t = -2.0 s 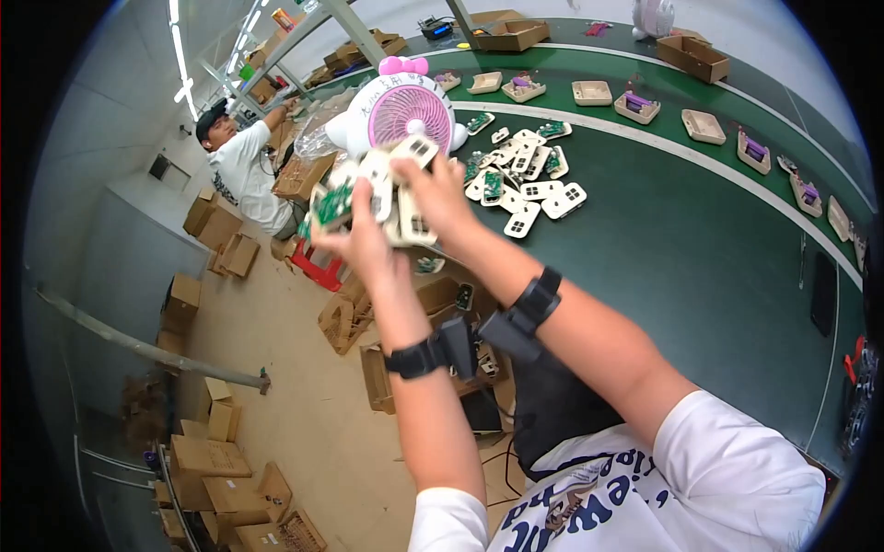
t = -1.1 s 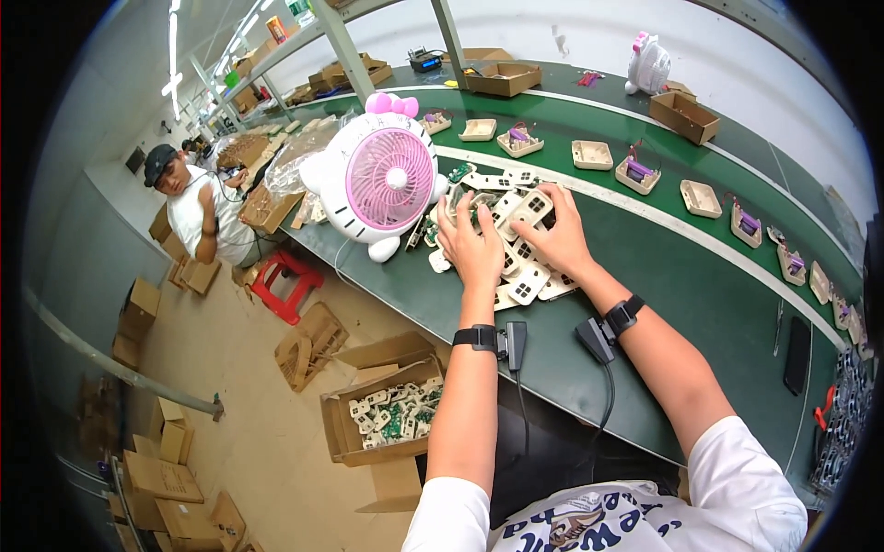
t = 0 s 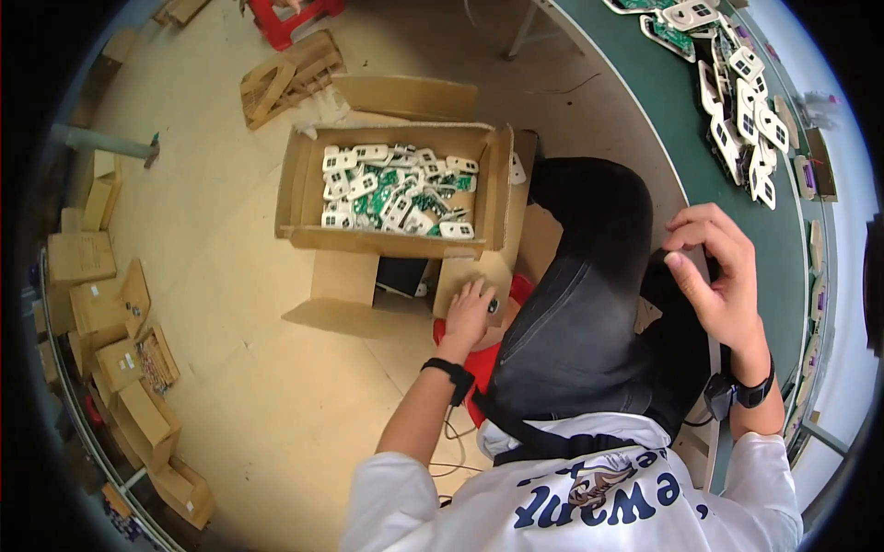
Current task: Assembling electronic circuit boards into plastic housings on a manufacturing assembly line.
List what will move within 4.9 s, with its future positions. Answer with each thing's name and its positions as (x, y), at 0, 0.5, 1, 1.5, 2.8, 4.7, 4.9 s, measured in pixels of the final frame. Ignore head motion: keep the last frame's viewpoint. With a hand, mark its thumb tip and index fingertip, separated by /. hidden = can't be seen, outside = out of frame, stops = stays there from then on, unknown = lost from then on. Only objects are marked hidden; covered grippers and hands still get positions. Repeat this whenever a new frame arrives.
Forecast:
loose cream panel with circuit board: (490, 304) (523, 210) hidden hidden hidden hidden hidden
cream panel with green circuit board: hidden hidden hidden hidden (713, 87) (793, 255) (778, 249)
left hand: (484, 307)/(489, 292) (548, 224)/(521, 199) (510, 173)/(485, 174) (537, 200)/(511, 193) (721, 114)/(714, 65) (807, 249)/(796, 243) (789, 238)/(783, 244)
right hand: (673, 257)/(677, 248) (666, 259)/(675, 251) (657, 267)/(663, 259) (651, 252)/(656, 246) (640, 234)/(634, 231) (788, 277)/(782, 273) (801, 300)/(802, 300)

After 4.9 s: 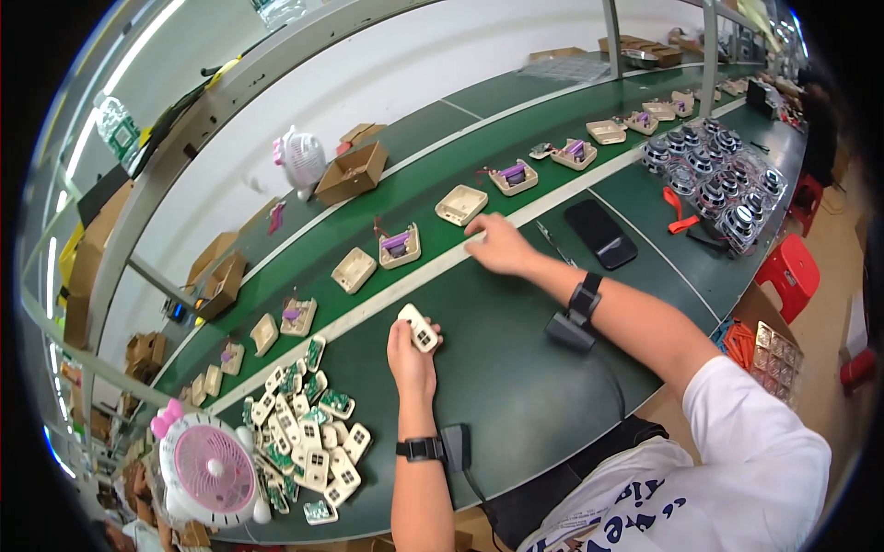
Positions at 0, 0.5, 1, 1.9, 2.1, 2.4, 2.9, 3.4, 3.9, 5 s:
cream panel with green circuit board: (418, 328) (422, 327) (409, 329) (398, 329) (389, 341) (409, 341) (419, 350) (417, 354) (409, 359) (409, 351)
beige housing with purple battery: (512, 177) (527, 172) (487, 226) (494, 298) stops
left hand: (403, 319)/(415, 315) (414, 315)/(420, 301) (388, 326)/(391, 313) (404, 331)/(388, 334) (397, 345)/(383, 350) (418, 349)/(397, 347) (421, 352)/(403, 330) (417, 354)/(406, 332) (413, 357)/(401, 335) (424, 357)/(396, 330)
right hand: (469, 247)/(472, 235) (506, 185)/(528, 150) (489, 243)/(491, 193) (458, 327)/(455, 330) (430, 339)/(429, 339) (434, 329)/(428, 326) (429, 327)/(427, 323) (437, 338)/(431, 336) (444, 351)/(433, 348) (436, 346)/(434, 338)

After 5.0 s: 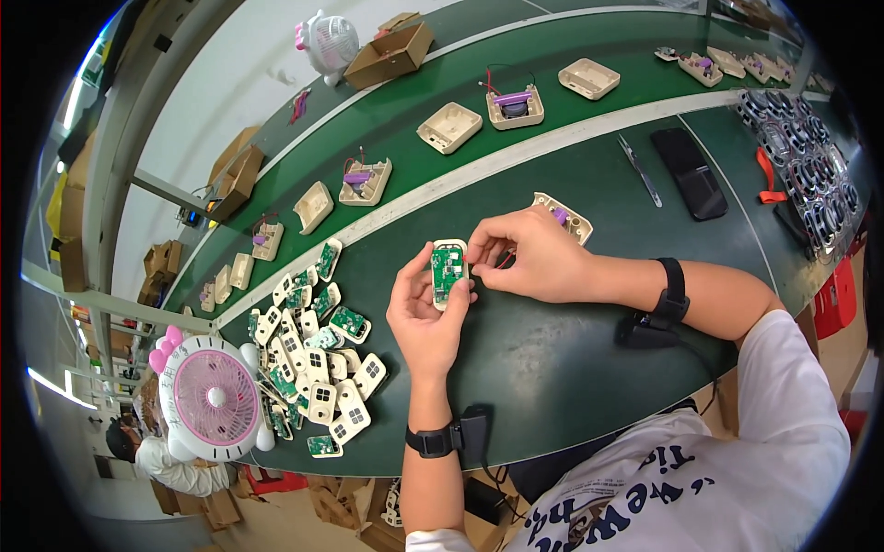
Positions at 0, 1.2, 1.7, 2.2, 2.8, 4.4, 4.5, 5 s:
cream panel with green circuit board: (447, 272) (449, 275) (452, 277) (453, 281) (456, 273) (477, 256) (479, 259) (482, 264)
beige housing with purple battery: (559, 224) (559, 224) (559, 224) (559, 224) (542, 250) (562, 262) stops
left hand: (466, 281)/(434, 243) (464, 285)/(437, 244) (469, 291)/(446, 249) (462, 282)/(442, 252) (459, 274)/(439, 244) (476, 254)/(459, 237) (477, 257)/(461, 240) (482, 259)/(465, 246)
right hand: (483, 271)/(482, 260) (483, 277)/(492, 259) (487, 279)/(493, 259) (478, 274)/(488, 259) (489, 216)/(495, 206) (515, 262)/(522, 264) (513, 256)/(514, 259) (513, 254)/(514, 253)

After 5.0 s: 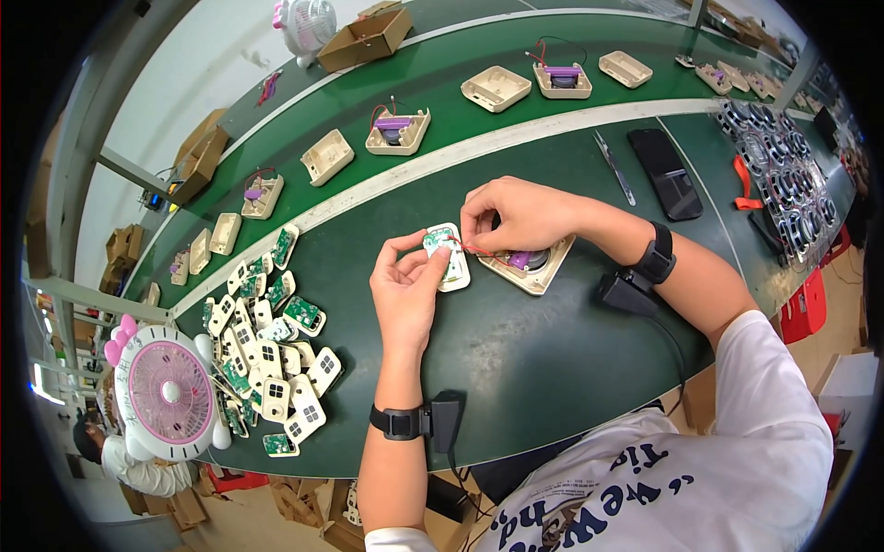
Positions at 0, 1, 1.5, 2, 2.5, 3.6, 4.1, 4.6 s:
cream panel with green circuit board: (445, 255) (451, 260) (453, 247) (514, 143) hidden (460, 67) stops
beige housing with purple battery: (529, 258) (529, 258) (529, 258) (573, 138) (648, 63) (506, 68) stops
beige housing with purple battery: (562, 80) (562, 80) (562, 80) (562, 80) (562, 80) (562, 80) (617, 70) (514, 257)
left hand: (445, 250)/(428, 236) (454, 255)/(435, 243) (453, 245)/(438, 228) (439, 253)/(427, 232) (458, 252)/(447, 238) (455, 247)/(448, 239) (448, 236)/(440, 229) (305, 339)/(277, 342)
right hand: (478, 247)/(479, 245) (476, 249)/(478, 242) (486, 229)/(482, 202) (550, 155)/(542, 96) (631, 49)/(664, 41) (544, 43)/(576, 19) (599, 58)/(630, 37) (546, 237)/(540, 180)

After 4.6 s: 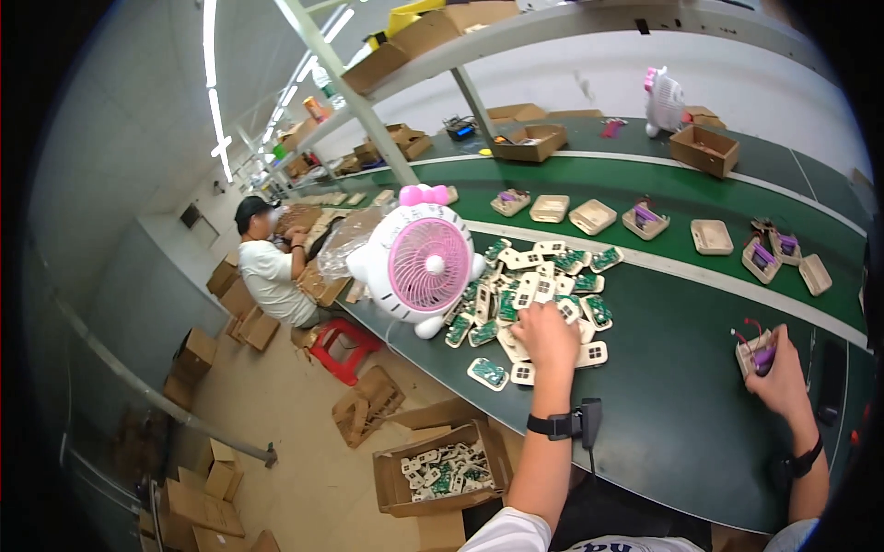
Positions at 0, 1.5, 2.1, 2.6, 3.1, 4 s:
cream panel with green circuit board: (541, 312) (709, 332) (705, 332) (703, 330) (712, 341) (714, 329)
left hand: (573, 324)/(550, 309) (711, 329)/(705, 308) (707, 330)/(706, 308) (705, 331)/(705, 307) (715, 341)/(720, 319) (711, 330)/(711, 311)
right hand: (755, 374)/(772, 335) (731, 330)/(727, 340) (727, 335)/(733, 334) (729, 329)/(729, 329) (734, 339)/(740, 343) (731, 346)/(734, 342)

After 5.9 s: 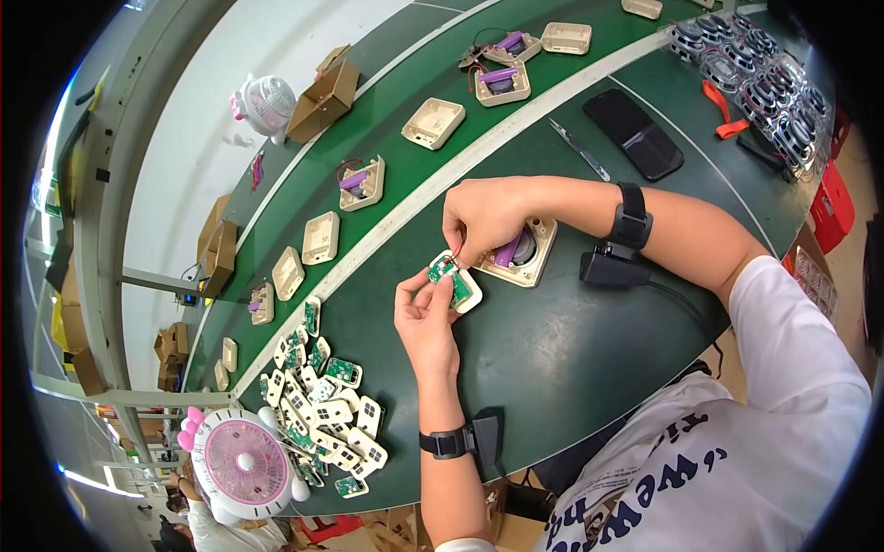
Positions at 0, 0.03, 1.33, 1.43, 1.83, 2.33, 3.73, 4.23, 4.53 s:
beige housing with purple battery: (512, 47) (512, 47) (512, 47) (512, 47) (512, 47) (512, 47) (512, 47) (512, 47) outside
beige housing with purple battery: (517, 250) (517, 250) (517, 250) (517, 250) (524, 251) (471, 163) outside (647, 17) (653, 10)
cream panel with green circuit board: (454, 282) (455, 282) (456, 280) (457, 278) (463, 271) (421, 175) outside outside (617, 2)
cream panel with green circuit board: hidden hidden hidden hidden hidden (381, 327) (437, 277) (436, 280) (442, 274)
left hand: (443, 276)/(431, 272) (443, 277)/(431, 272) (445, 277)/(433, 271) (445, 278)/(433, 269) (443, 275)/(427, 268) (390, 327)/(367, 312) (445, 282)/(428, 259) (445, 288)/(435, 261) (449, 281)/(438, 254)
right hand: (468, 267)/(472, 255) (468, 267)/(471, 255) (468, 265)/(468, 255) (469, 265)/(472, 254) (496, 265)/(460, 208) (457, 177)/(436, 120) outside (624, 8)/outside (542, 29)/outside

